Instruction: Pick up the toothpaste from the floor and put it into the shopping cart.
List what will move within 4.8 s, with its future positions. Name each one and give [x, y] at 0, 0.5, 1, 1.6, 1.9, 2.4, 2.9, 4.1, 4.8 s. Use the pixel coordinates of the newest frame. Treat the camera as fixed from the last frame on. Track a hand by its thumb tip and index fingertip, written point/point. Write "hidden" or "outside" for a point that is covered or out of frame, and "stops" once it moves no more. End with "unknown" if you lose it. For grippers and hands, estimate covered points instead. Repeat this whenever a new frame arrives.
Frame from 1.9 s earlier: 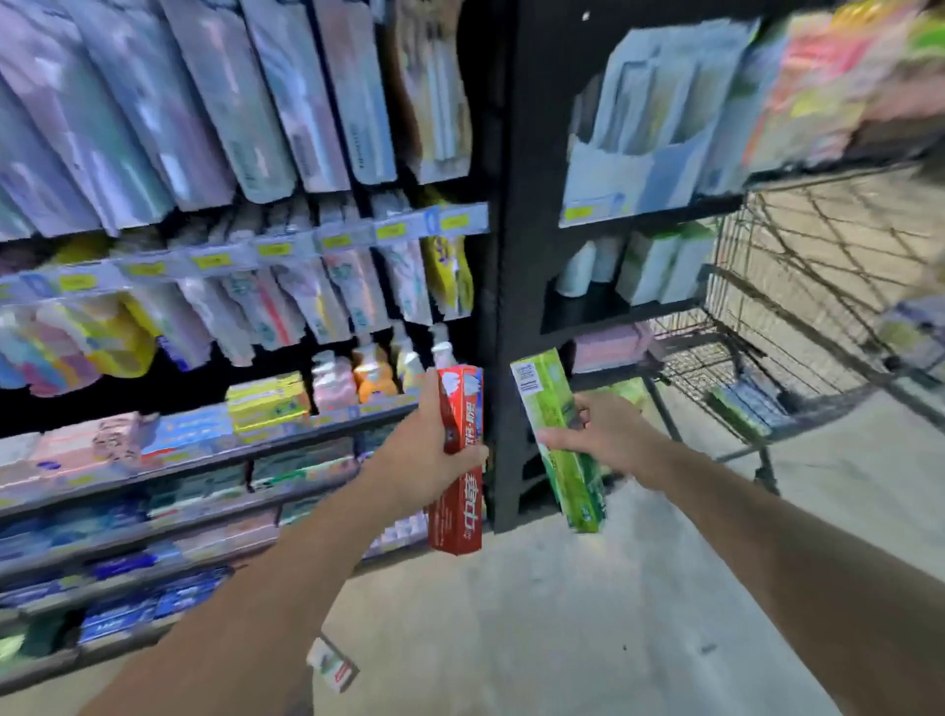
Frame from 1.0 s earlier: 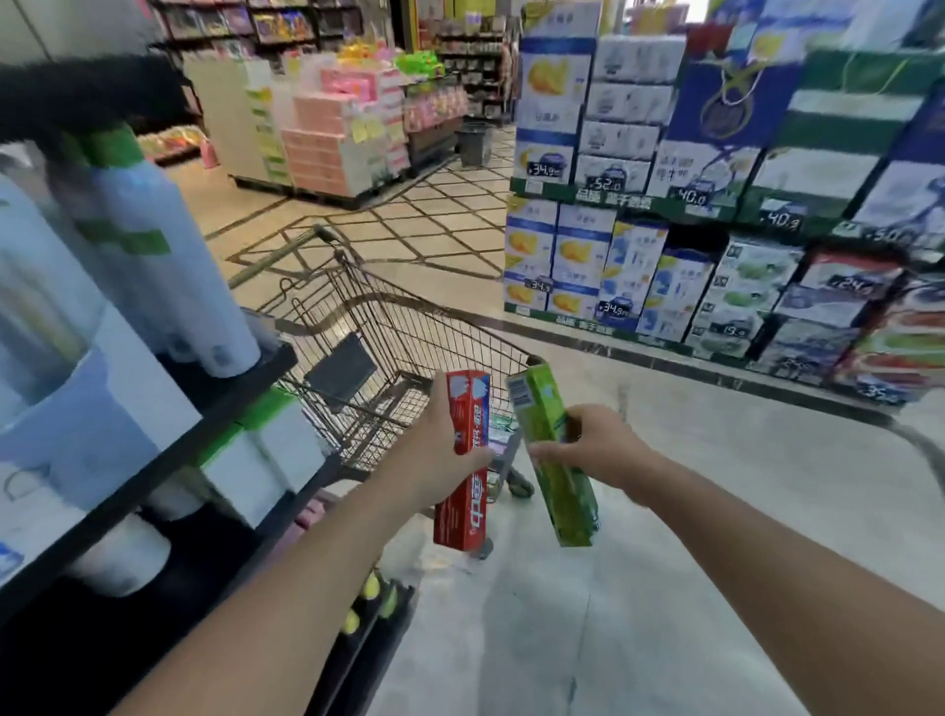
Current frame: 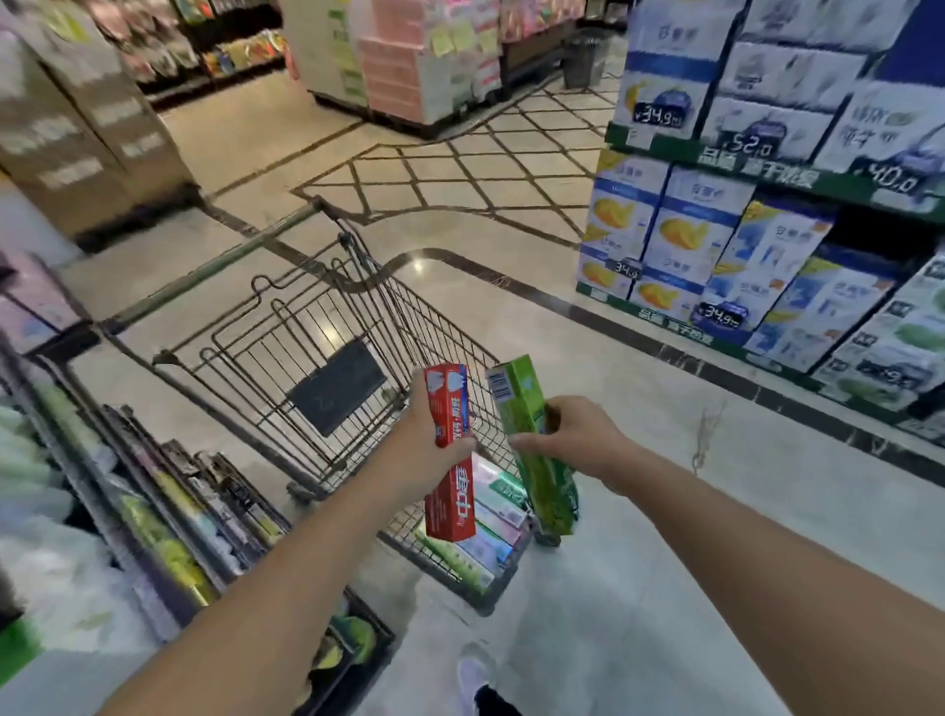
red toothpaste box: [449, 452] [377, 386] [374, 446] [389, 494] [385, 501] [391, 481] [391, 481] hidden hidden
lime green toothpaste box: [533, 444] [430, 384] [401, 429] [401, 482] [400, 489] [403, 484] [403, 484] hidden hidden
left hand: [482, 440]/[420, 359] [404, 383]/[347, 340] [381, 441]/[358, 439] [385, 493]/[383, 498] [387, 503]/[386, 508] [382, 443]/[351, 453] [351, 355]/[294, 340] unknown
right hand: [502, 439]/[524, 433] [416, 388]/[430, 379] [392, 433]/[399, 427] [390, 480]/[398, 484] [396, 489]/[399, 487] [387, 427]/[399, 418] [378, 335]/[362, 297] unknown

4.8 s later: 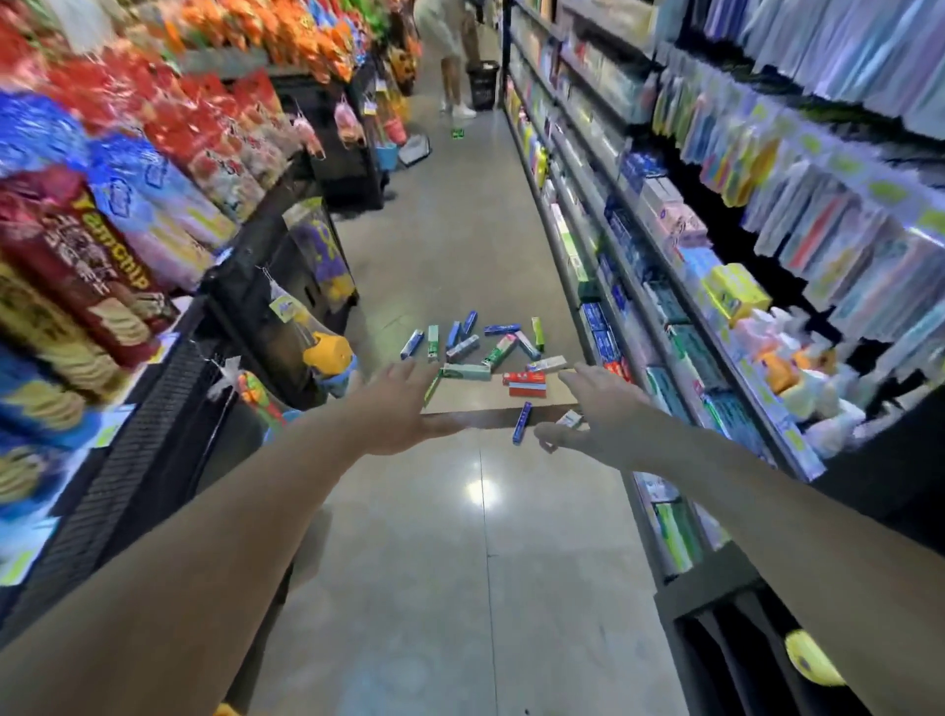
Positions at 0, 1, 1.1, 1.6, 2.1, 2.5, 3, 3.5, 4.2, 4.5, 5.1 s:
dark blue toothpaste box: [521, 422] [521, 422] [521, 422] [521, 422] [521, 422] [525, 413] [521, 398] [534, 256] [625, 204] [687, 291] outside
white toothpaste box: [563, 428] [563, 428] [563, 428] [563, 428] [563, 428] [560, 428] [559, 406] [572, 271] [677, 247] [710, 355] outside
left hand: [465, 418]/[435, 360] [479, 249]/[472, 236] [495, 242]/[486, 237] [534, 281]/[526, 275] [530, 395]/[518, 382] [530, 421]/[518, 410] [528, 399]/[520, 393] [544, 261]/[536, 255] [637, 210]/[641, 205] [699, 297]/[714, 289] outside
right hand: [532, 425]/[558, 366] [512, 258]/[538, 245] [524, 257]/[547, 247] [552, 285]/[576, 289] [547, 398]/[569, 398] [544, 427]/[571, 420] [549, 408]/[573, 397] [559, 274]/[590, 259] [650, 236]/[717, 229] [674, 344]/[755, 329] outside

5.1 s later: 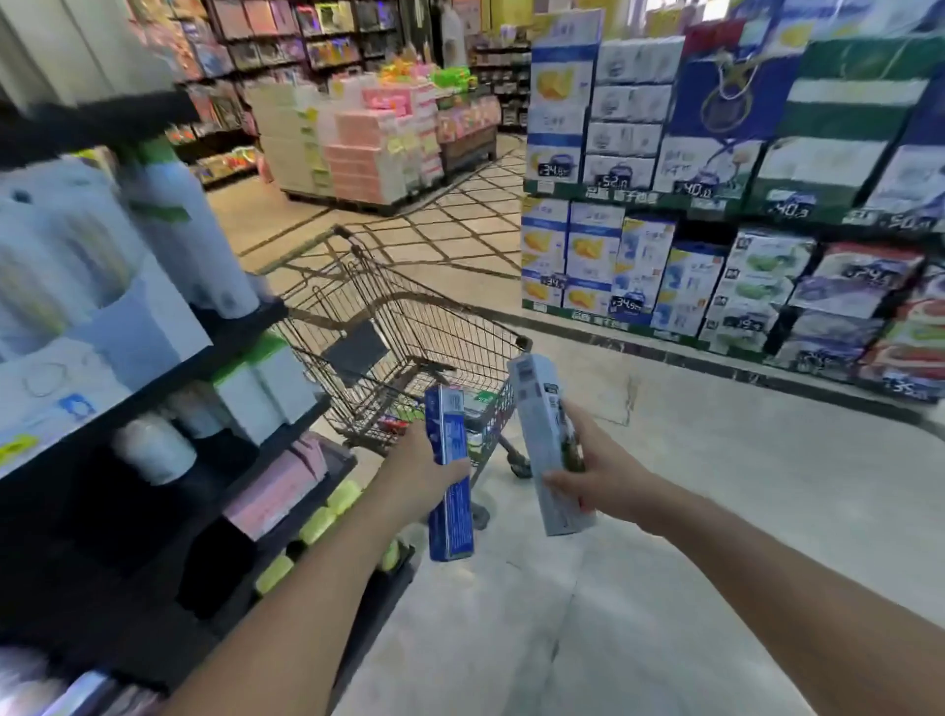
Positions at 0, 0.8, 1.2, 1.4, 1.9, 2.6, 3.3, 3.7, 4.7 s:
dark blue toothpaste box: [449, 472] [458, 285] [412, 290] [406, 305] [411, 383] [410, 402] [421, 405] stops
white toothpaste box: [549, 443] [508, 273] [449, 275] [434, 292] [419, 364] [419, 402] [425, 401] [425, 401] [422, 309]
left hand: [469, 458]/[445, 436] [468, 273]/[454, 268] [422, 279]/[408, 279] [414, 295]/[401, 298] [415, 373]/[399, 383] [416, 397]/[403, 405] [433, 399]/[424, 407] [430, 401]/[420, 411] [393, 288]/[369, 309]
right hand: [544, 476]/[550, 403] [505, 283]/[509, 250] [453, 282]/[443, 262] [438, 296]/[427, 280] [426, 362]/[419, 357] [429, 397]/[421, 398] [435, 399]/[425, 397] [435, 399]/[425, 397] [403, 284]/[400, 285]

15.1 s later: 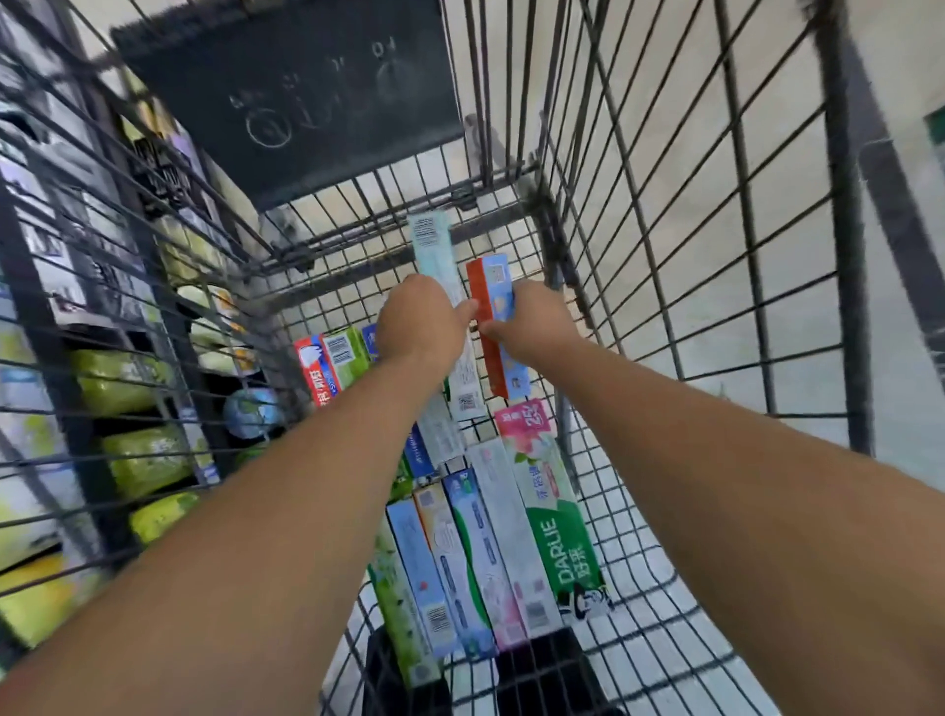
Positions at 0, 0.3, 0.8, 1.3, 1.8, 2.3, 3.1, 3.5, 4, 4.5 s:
pale teal and green Darlie toothpaste box: [447, 314] [445, 319] [459, 350] [479, 384] [479, 384] hidden hidden hidden hidden hidden
orange and light blue toothpaste box: [499, 326] [492, 327] [490, 345] [509, 376] [509, 376] hidden hidden hidden hidden hidden
left hand: [477, 297]/[430, 301] [472, 304]/[427, 308] [447, 363]/[437, 340] [462, 367]/[401, 312] unknown
right hand: [481, 324]/[500, 311] [470, 324]/[494, 318] [476, 361]/[492, 353] [485, 356]/[535, 309] unknown

